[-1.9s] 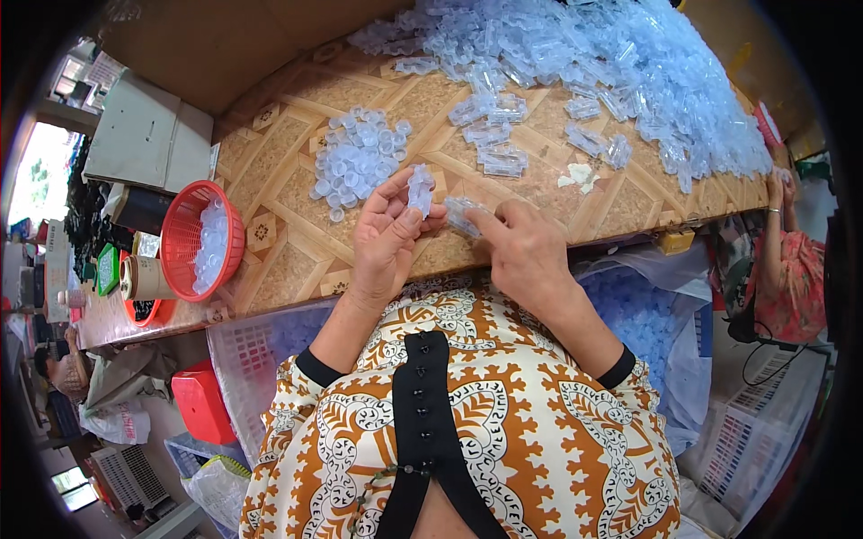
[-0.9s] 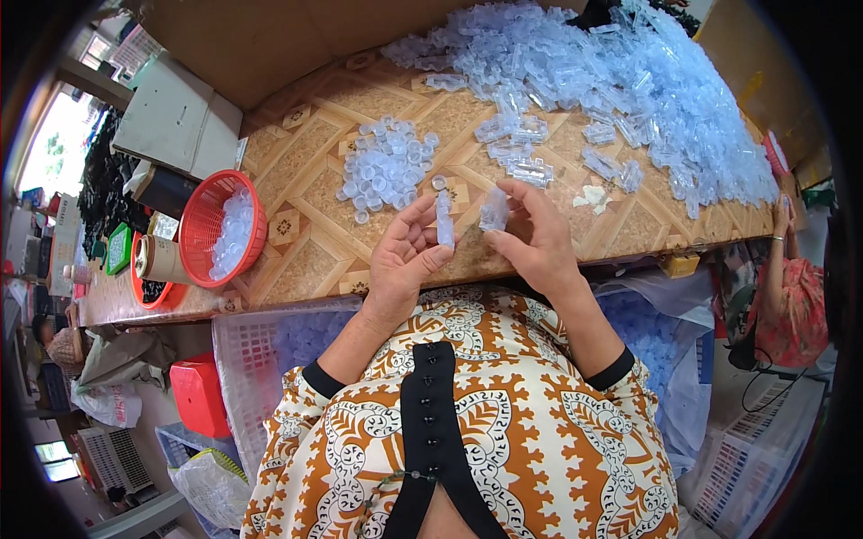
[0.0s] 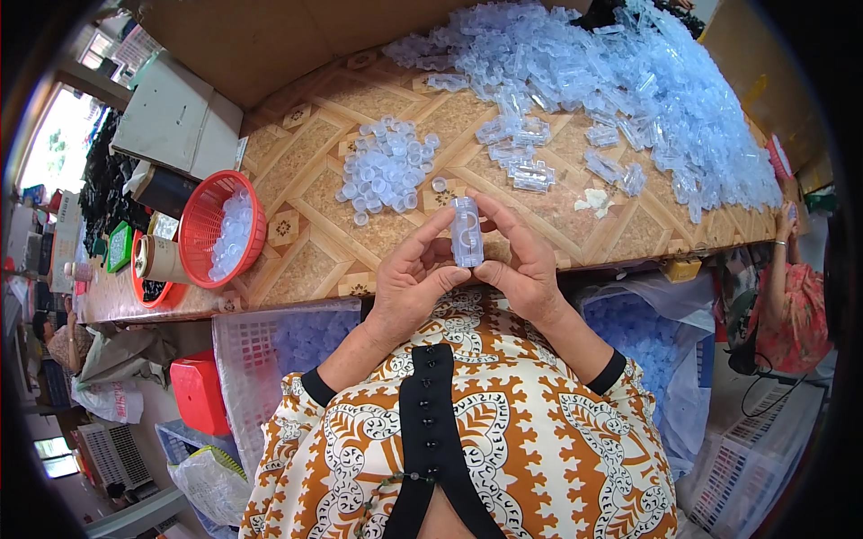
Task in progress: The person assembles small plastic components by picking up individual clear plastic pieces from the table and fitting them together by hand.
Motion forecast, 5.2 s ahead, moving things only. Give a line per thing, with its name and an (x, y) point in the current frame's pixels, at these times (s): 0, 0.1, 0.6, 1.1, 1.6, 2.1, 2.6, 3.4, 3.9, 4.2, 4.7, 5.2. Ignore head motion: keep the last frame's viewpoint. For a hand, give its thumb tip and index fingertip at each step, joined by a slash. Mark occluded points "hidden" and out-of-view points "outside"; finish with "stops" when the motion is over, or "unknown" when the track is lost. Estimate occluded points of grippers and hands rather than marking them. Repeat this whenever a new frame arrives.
clear plastic shell half: (460, 233) (461, 235) (458, 236) (458, 238) (442, 228) (464, 222) (535, 151) (520, 156) (516, 159) (520, 165) stops
clear plastic shell half: (475, 232) (475, 235) (471, 236) (470, 237) (520, 177) (559, 167) stops
clear plastic shell half: (632, 179) (632, 179) (632, 179) (632, 179) (632, 179) (636, 179) (603, 135) (592, 134) stops
left hand: (465, 276)/(453, 209) (464, 278)/(454, 214) (459, 275)/(454, 217) (458, 274)/(453, 216) (432, 247)/(437, 206) (448, 233)/(459, 202) (511, 145)/(533, 141) (494, 144)/(522, 151) (492, 149)/(518, 155) (496, 154)/(522, 159) stops
right hand: (476, 269)/(477, 202) (476, 272)/(476, 205) (469, 270)/(468, 207) (469, 270)/(471, 205) (533, 190)/(526, 163) (630, 192)/(645, 172) (596, 152)/(612, 132) (611, 153)/(616, 138) (615, 152)/(615, 145) (616, 136)/(616, 112) (619, 127)/(608, 111) (625, 110)/(620, 100)

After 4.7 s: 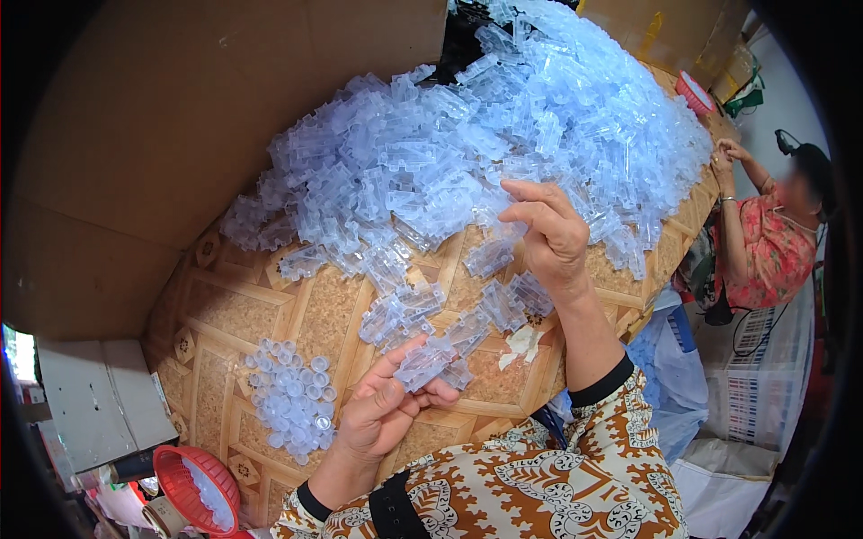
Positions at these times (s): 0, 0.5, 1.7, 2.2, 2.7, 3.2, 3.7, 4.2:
clear plastic shell half: (425, 362) (424, 364) (421, 432) (402, 464) (402, 461) (406, 464) (389, 474) (355, 465)
clear plastic shell half: hidden (514, 205) (514, 365) (499, 364) (416, 460) (418, 465) (400, 472) (363, 463)
left hand: (393, 381)/(425, 337) (391, 382)/(423, 338) (410, 464)/(409, 401) (403, 492)/(386, 435) (424, 487)/(375, 439) (422, 485)/(384, 448) (407, 488)/(366, 458) (375, 482)/(334, 447)
right hand: (525, 219)/(507, 212) (529, 203)/(518, 178) (522, 360)/(529, 325) (498, 384)/(501, 343) (426, 485)/(405, 436) (435, 482)/(401, 453) (417, 490)/(379, 467) (380, 489)/(342, 450)

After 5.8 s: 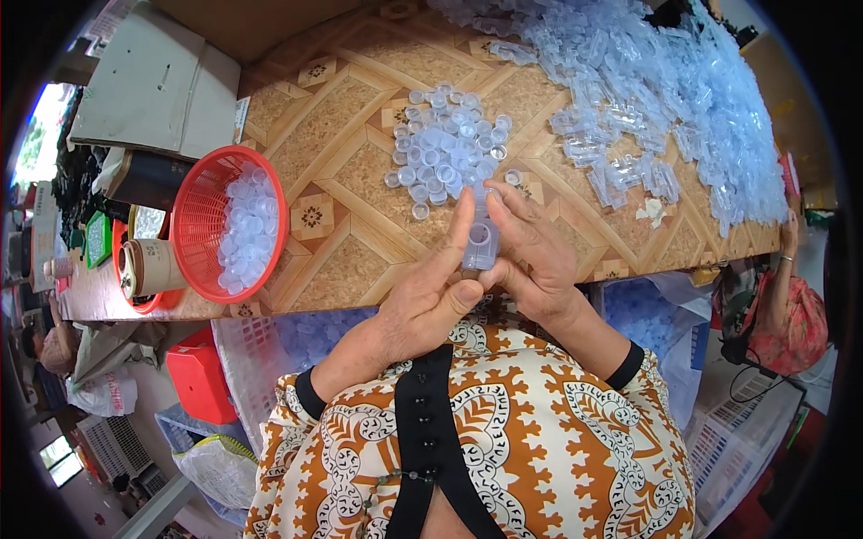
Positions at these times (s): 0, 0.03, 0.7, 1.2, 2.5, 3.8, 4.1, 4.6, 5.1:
clear plastic shell half: (475, 237) (475, 237) (478, 238) (523, 254) (481, 238) (513, 286) (523, 303) (494, 273) (330, 375)
clear plastic shell half: (487, 239) (487, 239) (490, 239) (527, 258) (483, 242) (518, 289) (528, 306) (498, 276) (333, 378)
small round clear plastic cap: (512, 178) (512, 178) (512, 178) (512, 178) (512, 178) (531, 274) (527, 291) (497, 260) (325, 365)
left hand: (486, 286)/(461, 192) (489, 288)/(461, 192) (505, 262)/(472, 201) (525, 276)/(527, 233) (486, 257)/(471, 215) (514, 293)/(512, 250) (522, 315)/(533, 271) (498, 285)/(497, 244) (312, 365)/(295, 334)
right hand: (472, 280)/(485, 200) (472, 278)/(485, 199) (489, 263)/(502, 204) (545, 259)/(540, 225) (528, 223)/(518, 200) (543, 280)/(511, 242) (560, 312)/(508, 254) (512, 270)/(489, 241) (609, 208)/(614, 190)

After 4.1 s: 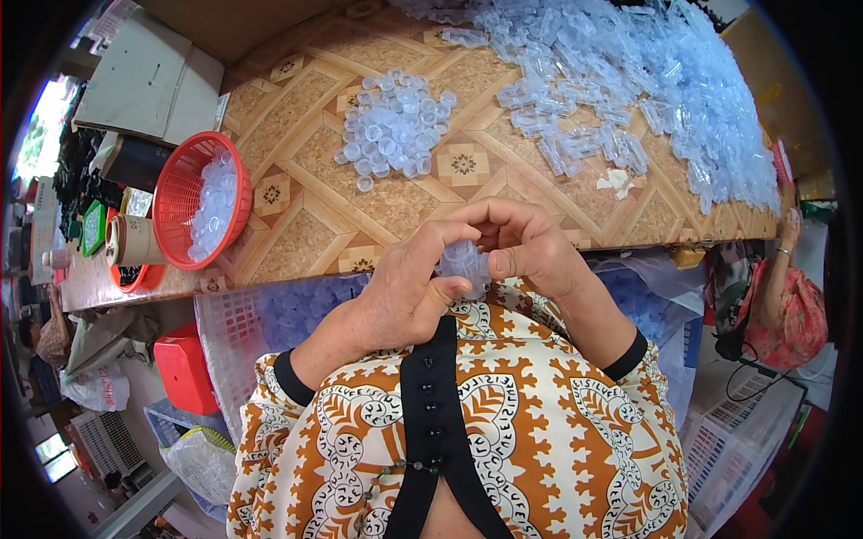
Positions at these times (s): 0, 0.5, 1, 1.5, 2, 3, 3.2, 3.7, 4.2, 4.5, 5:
clear plastic shell half: (461, 267) (437, 241) (289, 350) hidden hidden hidden hidden hidden hidden hidden hidden
clear plastic shell half: (467, 269) (441, 244) (292, 354) hidden hidden hidden hidden hidden hidden hidden hidden
small round clear plastic cap: (462, 252) (438, 227) (286, 341) hidden hidden hidden hidden hidden hidden hidden hidden
clear plastic shell half: (558, 154) (558, 154) (558, 154) (528, 168) (525, 195) (505, 189) (494, 180) (499, 181) (486, 164) (480, 160) (466, 153)
clear plastic shell half: (653, 116) (653, 116) (653, 116) (653, 116) (653, 116) (653, 116) (653, 116) (653, 116) (653, 116) (645, 111) (631, 143)
left hand: (463, 281)/(470, 233) (442, 254)/(438, 211) (271, 339)/(259, 310) (473, 216)/(477, 181) (519, 219)/(516, 185) (511, 207)/(499, 172) (498, 191)/(493, 168) (497, 190)/(494, 167) (467, 163)/(481, 155) (453, 150)/(476, 146) (433, 141)/(471, 140)
right hand: (494, 270)/(449, 221) (453, 237)/(431, 209) (564, 177)/(566, 157) (555, 186)/(546, 171) (538, 201)/(534, 170) (623, 171)/(643, 153) (623, 180)/(641, 168) (615, 177)/(639, 142) (608, 155)/(624, 136) (640, 138)/(644, 123) (629, 141)/(651, 144)

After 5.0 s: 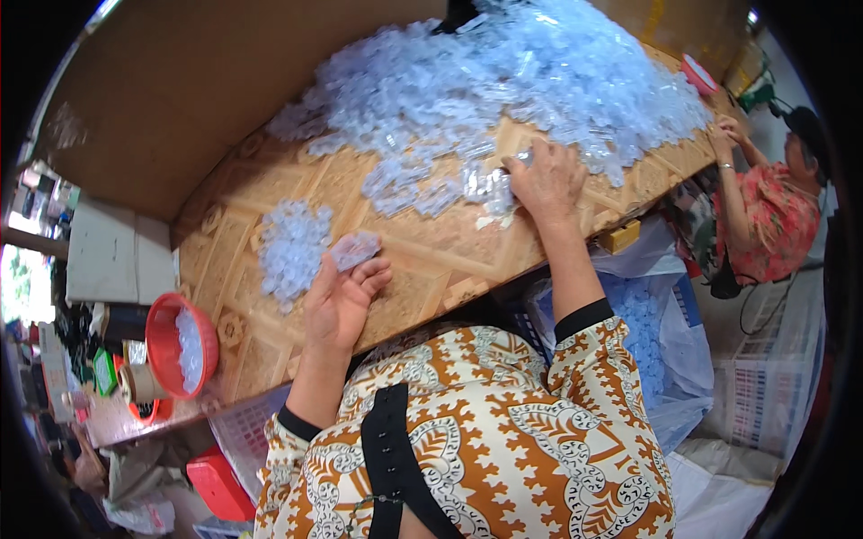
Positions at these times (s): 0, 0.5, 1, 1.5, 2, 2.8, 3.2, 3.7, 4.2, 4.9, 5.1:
clear plastic shell half: (355, 249) (366, 248) (376, 265) (376, 270) (375, 273) (376, 276) (381, 276) (379, 275) (387, 274) (344, 290) (347, 290)
clear plastic shell half: (522, 158) (445, 209) (383, 259) (383, 267) (383, 270) (384, 274) (389, 273) (387, 273) (393, 274) (345, 294) (348, 294)
left hand: (323, 251)/(358, 234) (337, 257)/(363, 233) (380, 292)/(369, 246) (394, 304)/(359, 242) (393, 309)/(363, 250) (392, 309)/(367, 255) (396, 312)/(373, 258) (395, 310)/(372, 256) (392, 301)/(382, 252) (350, 296)/(341, 276) (352, 296)/(340, 277)
right hand: (520, 157)/(544, 147) (445, 225)/(456, 184) (389, 287)/(386, 226) (393, 299)/(387, 230) (392, 302)/(380, 240) (395, 309)/(382, 247) unknown

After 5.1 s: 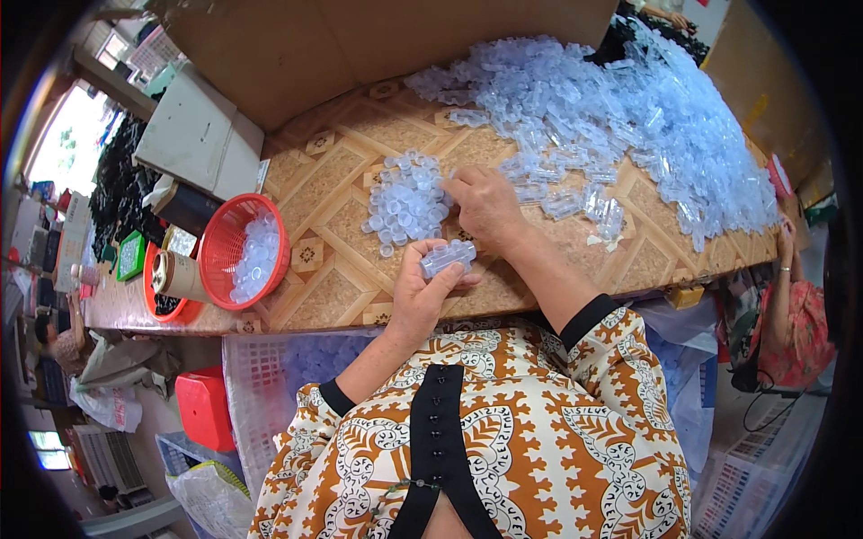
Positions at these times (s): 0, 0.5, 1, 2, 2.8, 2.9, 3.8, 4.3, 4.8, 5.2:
clear plastic shell half: (448, 257) (455, 258) (472, 268) (501, 270) (514, 273) (508, 273) (323, 287) (333, 283) stops
clear plastic shell half: (450, 261) (456, 262) (474, 272) (503, 273) (515, 276) (509, 276) (325, 289) (336, 286) stops
small round clear plastic cap: (446, 195) (472, 236) (480, 258) (504, 269) hidden hidden hidden (340, 285) stops
clear plastic shell half: (593, 201) (593, 201) (593, 201) (593, 201) (593, 201) (593, 201) (593, 201) (589, 200) (505, 261) (502, 253)
left hand: (454, 264)/(443, 243) (463, 267)/(448, 234) (478, 286)/(460, 230) (495, 282)/(496, 226) (503, 288)/(518, 239) (504, 287)/(514, 237) (337, 305)/(326, 278) (488, 282)/(503, 268) (489, 225)/(513, 239) (491, 241)/(503, 229)
right hand: (465, 194)/(446, 183) (474, 229)/(464, 223) (484, 253)/(471, 250) (502, 274)/(478, 241) (503, 277)/(498, 234) (498, 274)/(495, 232) (606, 217)/(616, 198) (593, 223)/(592, 213) (534, 278)/(529, 265) (564, 257)/(565, 235)

